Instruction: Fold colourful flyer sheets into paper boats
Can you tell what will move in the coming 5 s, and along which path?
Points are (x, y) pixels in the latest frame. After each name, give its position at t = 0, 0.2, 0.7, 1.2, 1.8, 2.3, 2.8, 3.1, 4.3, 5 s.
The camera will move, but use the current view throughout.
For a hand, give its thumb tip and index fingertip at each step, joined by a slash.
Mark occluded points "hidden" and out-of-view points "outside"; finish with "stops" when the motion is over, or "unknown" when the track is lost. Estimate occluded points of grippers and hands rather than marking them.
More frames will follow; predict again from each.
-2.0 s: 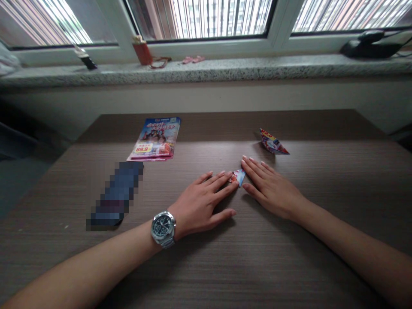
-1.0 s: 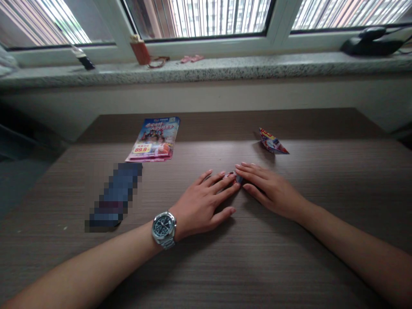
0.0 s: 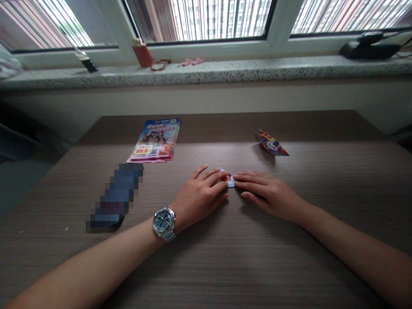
folded blue and pink flyer sheet: (229, 179) (227, 179) (228, 181) (224, 184) (228, 183) (230, 188) (228, 186) (227, 181) (232, 188) (232, 190)
left hand: (227, 195)/(232, 183) (223, 190)/(228, 178) (227, 194)/(231, 174) (229, 196)/(229, 178) (225, 189)/(230, 180) (229, 193)/(234, 185) (228, 193)/(232, 182) (227, 188)/(230, 179) (231, 193)/(237, 182) (228, 192)/(234, 183)

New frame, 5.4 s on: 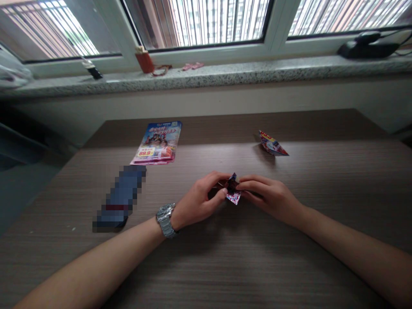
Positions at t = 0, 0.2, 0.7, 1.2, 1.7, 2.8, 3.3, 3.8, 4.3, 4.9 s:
folded blue and pink flyer sheet: (232, 189) (233, 189) (231, 186) (230, 188) (231, 189) (231, 193) (233, 193) (235, 194) stops
left hand: (228, 193)/(235, 181) (232, 198)/(237, 182) (234, 198)/(234, 185) (233, 194)/(232, 187) (231, 189)/(231, 188) (230, 185)/(228, 187) (231, 187)/(228, 191) (230, 190)/(229, 193) (231, 190)/(230, 194) (231, 191)/(228, 197)
right hand: (244, 195)/(236, 192) (244, 196)/(236, 192) (243, 196)/(236, 194) (243, 196)/(237, 187) (237, 198)/(234, 191) (235, 198)/(232, 195) (238, 192)/(235, 192) stops

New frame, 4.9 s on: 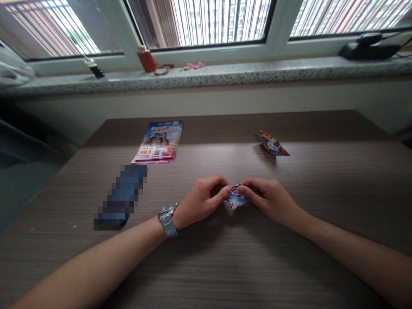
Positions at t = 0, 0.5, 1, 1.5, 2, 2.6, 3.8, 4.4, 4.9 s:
folded blue and pink flyer sheet: (237, 196) (238, 197) (239, 198) (239, 199) (239, 199) (239, 201) (236, 197) (236, 202) (232, 187)
left hand: (232, 190)/(229, 196) (234, 192)/(231, 198) (236, 193)/(233, 197) (236, 192)/(233, 195) (236, 193)/(233, 196) (236, 194)/(234, 197) (233, 189)/(231, 193) (235, 192)/(232, 194) (227, 181)/(223, 183)

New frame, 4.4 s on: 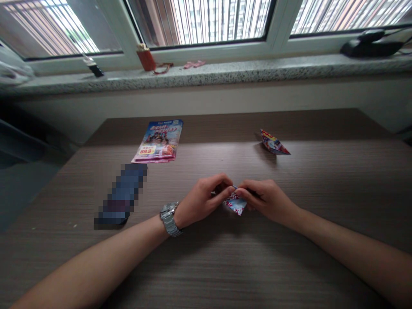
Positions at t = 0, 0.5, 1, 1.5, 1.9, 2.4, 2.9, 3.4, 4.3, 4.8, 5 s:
folded blue and pink flyer sheet: (236, 201) (232, 186) (235, 191) (232, 190) (231, 196) (231, 196) (233, 202) (234, 203) (230, 193) (231, 192) (232, 188)
left hand: (235, 191)/(232, 193) (228, 180)/(224, 182) (233, 190)/(232, 186) (234, 187)/(230, 187) (235, 188)/(233, 189) (235, 187)/(232, 190) (236, 190)/(233, 194) (236, 191)/(234, 194) (232, 184)/(228, 188) (233, 186)/(234, 181) (231, 185)/(230, 182)
right hand: (237, 193)/(241, 202) (239, 188)/(239, 194) (240, 188)/(238, 193) (238, 193)/(237, 197) (237, 194)/(240, 202) (237, 194)/(242, 205) (238, 195)/(244, 207) (237, 195)/(244, 208) (234, 197)/(238, 206) (240, 189)/(242, 194) (242, 187)/(244, 191)

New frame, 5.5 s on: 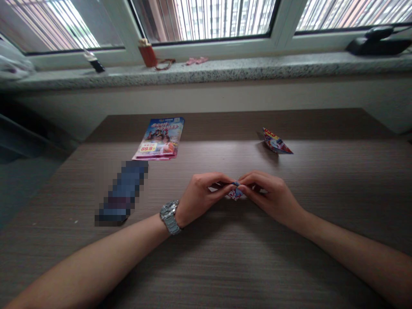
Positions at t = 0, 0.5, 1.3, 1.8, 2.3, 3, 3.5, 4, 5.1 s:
folded blue and pink flyer sheet: (236, 191) (237, 184) (235, 182) (234, 184) (234, 183) (235, 180) (236, 185) (236, 185) (232, 185)
left hand: (236, 189)/(236, 188) (230, 179)/(231, 176) (222, 180)/(226, 181) (228, 193)/(229, 186) (227, 192)/(220, 187) (226, 187)/(217, 186) (231, 193)/(232, 182) (235, 189)/(233, 185) (232, 182)/(229, 183)
right hand: (241, 189)/(240, 191) (247, 179)/(247, 181) (251, 182)/(243, 177) (246, 194)/(241, 189) (248, 191)/(248, 188) (247, 186)/(248, 181) (241, 192)/(242, 183) (240, 189)/(242, 184) (241, 197)/(235, 184)

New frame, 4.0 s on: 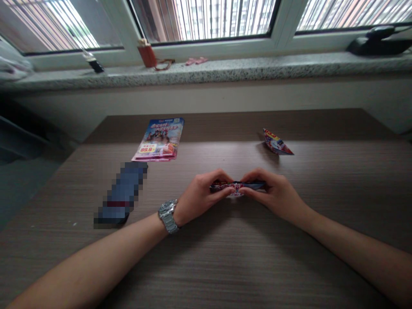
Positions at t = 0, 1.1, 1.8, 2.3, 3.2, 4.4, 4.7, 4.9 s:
left hand: (236, 191)/(234, 187) (232, 183)/(230, 185) (236, 193)/(235, 185) (235, 191)/(235, 189) (236, 192)/(236, 192) (237, 193)/(236, 195) (234, 190)/(234, 192) (232, 188)/(232, 191)
right hand: (241, 191)/(243, 185) (242, 199)/(236, 185) (245, 191)/(240, 186) (243, 194)/(240, 188) (242, 192)/(242, 194) (242, 192)/(242, 195) (242, 191)/(241, 192) (244, 189)/(242, 189)

